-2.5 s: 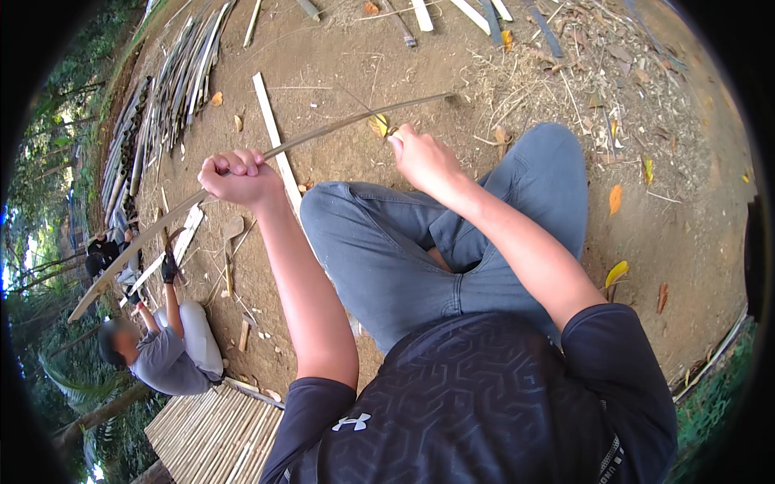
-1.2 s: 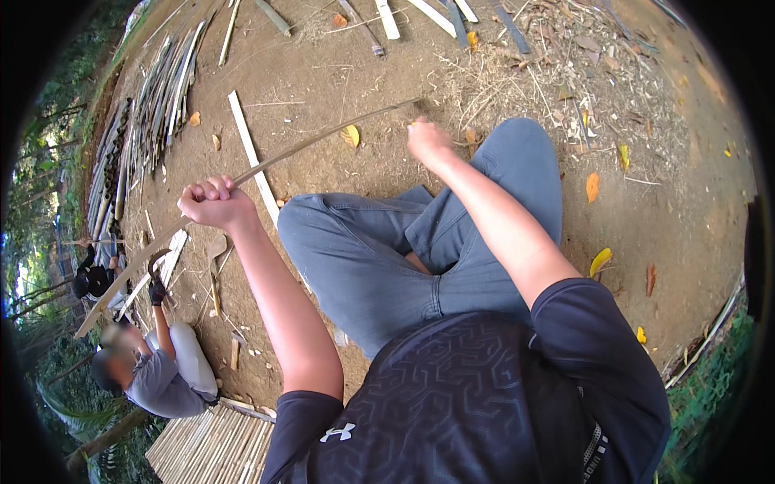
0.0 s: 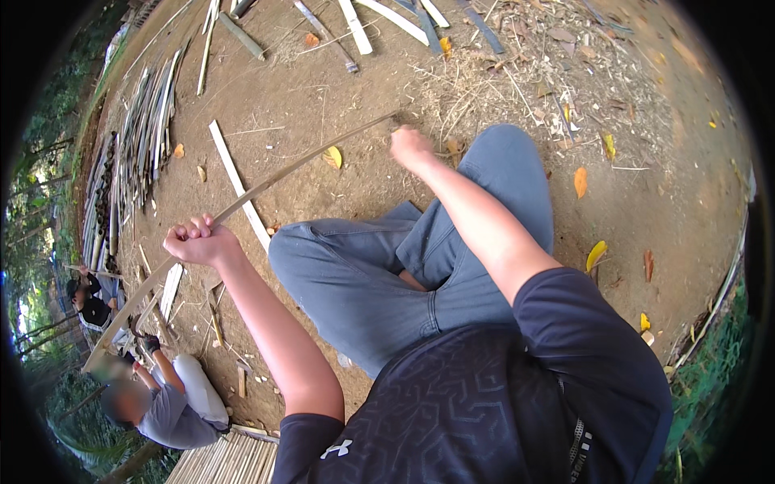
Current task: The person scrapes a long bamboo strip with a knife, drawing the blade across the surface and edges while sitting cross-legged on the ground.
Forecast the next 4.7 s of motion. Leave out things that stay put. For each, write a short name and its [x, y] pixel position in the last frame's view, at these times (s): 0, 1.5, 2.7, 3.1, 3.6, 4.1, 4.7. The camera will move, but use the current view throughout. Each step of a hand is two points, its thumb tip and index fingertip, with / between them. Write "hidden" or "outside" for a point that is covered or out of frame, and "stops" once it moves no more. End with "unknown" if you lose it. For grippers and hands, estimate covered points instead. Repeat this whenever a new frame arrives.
long bamboo strip: [230, 211] [208, 211] [228, 220] [228, 192] [224, 194] [223, 185] [220, 177]
yellow-handled knife: [397, 125] [325, 162] [324, 164] [312, 159] [317, 162] [337, 153] [374, 132]
left hand: [173, 231]/[183, 235] [175, 208]/[194, 212] [180, 226]/[199, 231] [175, 191]/[196, 199] [170, 194]/[190, 205] [164, 186]/[185, 193] [160, 181]/[178, 192]
right hand: [394, 135]/[402, 139] [331, 176]/[342, 181] [326, 175]/[340, 176] [320, 173]/[335, 175] [328, 174]/[343, 175] [343, 163]/[357, 168] [375, 138]/[386, 142]

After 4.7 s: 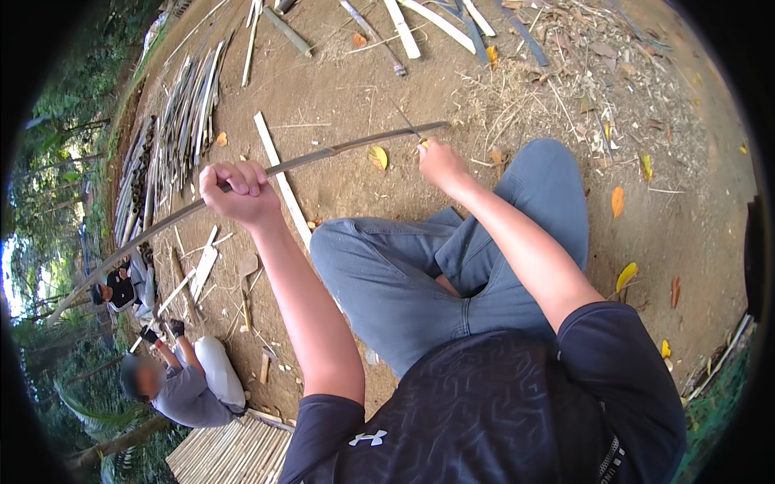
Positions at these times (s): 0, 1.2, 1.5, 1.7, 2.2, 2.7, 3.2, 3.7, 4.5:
long bamboo strip: [270, 172] [263, 180] [265, 171] [259, 186] [263, 180] [261, 188] [260, 187] [260, 184] [262, 173]
yellow-handled knife: [420, 138] [415, 146] [424, 136] [411, 140] [419, 143] [407, 148] [407, 150] [440, 135] [443, 134]
left hand: [210, 171]/[227, 183] [204, 185]/[220, 193] [202, 175]/[216, 182] [201, 192]/[213, 200] [204, 184]/[218, 191] [202, 194]/[216, 199] [200, 195]/[215, 201] [201, 189]/[218, 196] [199, 176]/[216, 182]
right hand: [421, 144]/[431, 148] [416, 154]/[424, 158] [425, 143]/[433, 144] [411, 147]/[422, 148] [421, 150]/[429, 152] [412, 158]/[421, 161] [411, 159]/[419, 161] [438, 143]/[444, 144] [441, 138]/[450, 142]

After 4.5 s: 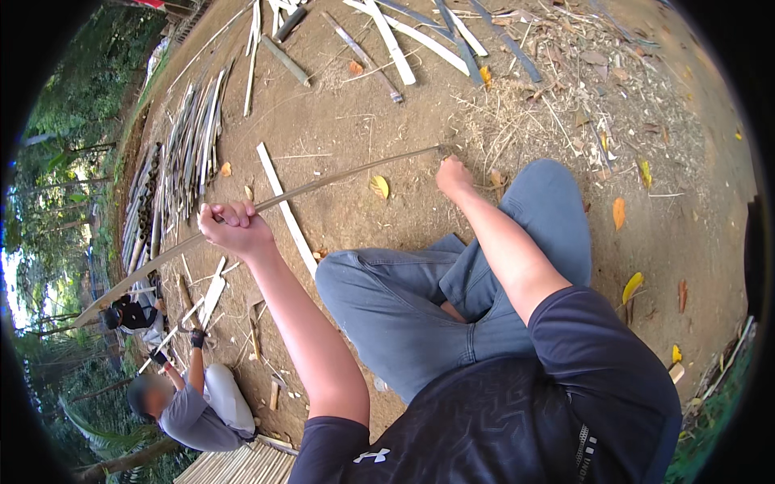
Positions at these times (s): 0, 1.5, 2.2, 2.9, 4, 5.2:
long bamboo strip: [265, 204] [266, 206] [257, 205] [259, 232] [264, 250] [276, 257]
yellow-handled knife: [444, 157] [437, 159] [451, 155] [414, 177] [353, 202] [359, 201]
left hand: [204, 206]/[220, 213] [204, 211]/[217, 218] [193, 203]/[212, 202] [226, 223]/[264, 229] [229, 256]/[252, 262] [235, 271]/[258, 277]
right hand: [443, 162]/[452, 165] [436, 164]/[441, 170] [447, 160]/[454, 170] [417, 187]/[428, 188] [355, 216]/[371, 206] [374, 208]/[379, 208]

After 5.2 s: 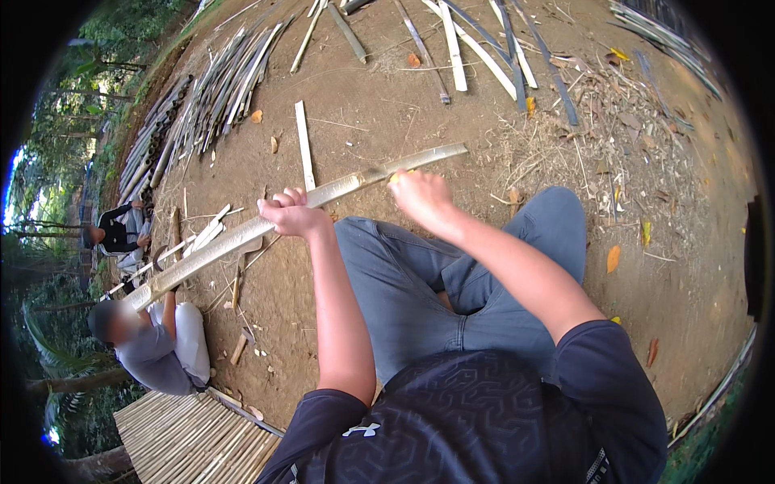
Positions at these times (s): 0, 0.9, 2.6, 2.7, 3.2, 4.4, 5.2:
long bamboo strip: [305, 202] [309, 168] [302, 172] [305, 175] [307, 178] stops
yellow-handled knife: [391, 178] [445, 159] [439, 162] [438, 169] [456, 171] [441, 175] [442, 173]
left hand: [260, 203]/[281, 215] [268, 152]/[272, 168] [267, 164]/[265, 170] [268, 168]/[268, 180] [267, 166]/[268, 180] [269, 166]/[268, 181] [271, 159]/[270, 179]
right hand: [403, 188]/[407, 189] [442, 167]/[449, 167] [441, 164]/[446, 174] [443, 174]/[448, 185] [465, 177]/[466, 189] [449, 169]/[450, 192] [453, 166]/[450, 188]

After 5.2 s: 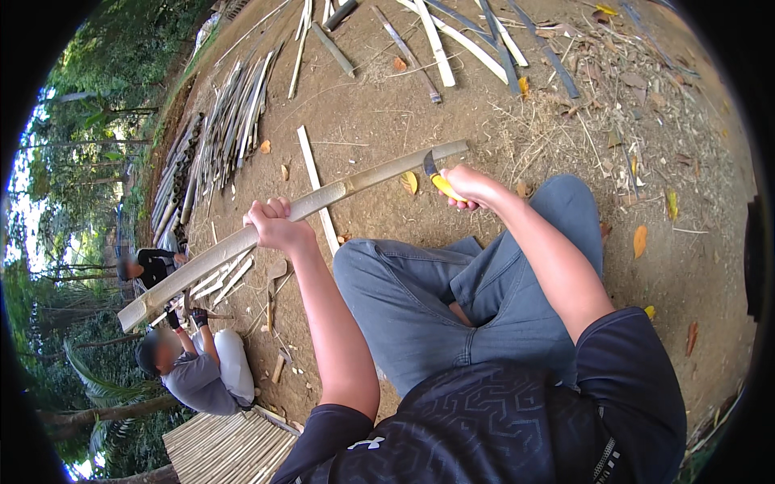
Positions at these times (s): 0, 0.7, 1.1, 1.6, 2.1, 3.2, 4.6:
yellow-handled knife: [436, 178] [442, 179] [447, 180] [454, 169] [463, 164] [453, 153] [457, 149]
right hand: [446, 168]/[447, 192] [446, 173]/[449, 197] [457, 178]/[456, 194] [457, 171]/[457, 183] [461, 161]/[462, 177] [446, 164]/[453, 166] [454, 158]/[462, 161]

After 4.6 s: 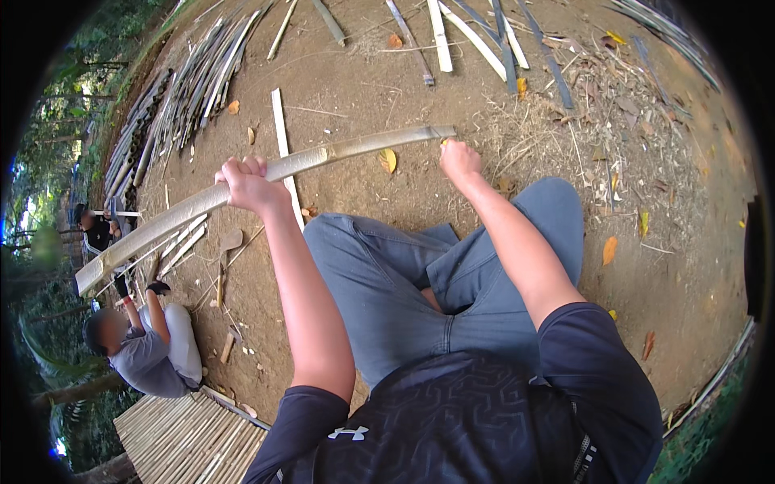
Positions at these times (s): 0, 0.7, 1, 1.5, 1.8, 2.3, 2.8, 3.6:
long bamboo strip: [276, 169] [272, 176] [273, 149] [280, 125] [284, 117] [282, 121] [281, 124] [349, 143]
yellow-handled knife: [443, 140] [433, 142] [445, 136] [451, 138] [465, 145] [460, 141] [450, 136] [460, 137]
left hand: [236, 162]/[232, 180] [236, 158]/[233, 181] [241, 125]/[234, 150] [243, 86]/[237, 105] [244, 85]/[239, 101] [240, 92]/[231, 109] [233, 100]/[230, 114] [238, 95]/[233, 114]
right hand: [439, 149]/[446, 153] [439, 147]/[451, 151] [451, 144]/[460, 145] [457, 144]/[465, 148] [463, 147]/[470, 153] [461, 147]/[467, 152] [449, 142]/[456, 145] [459, 141]/[468, 143]

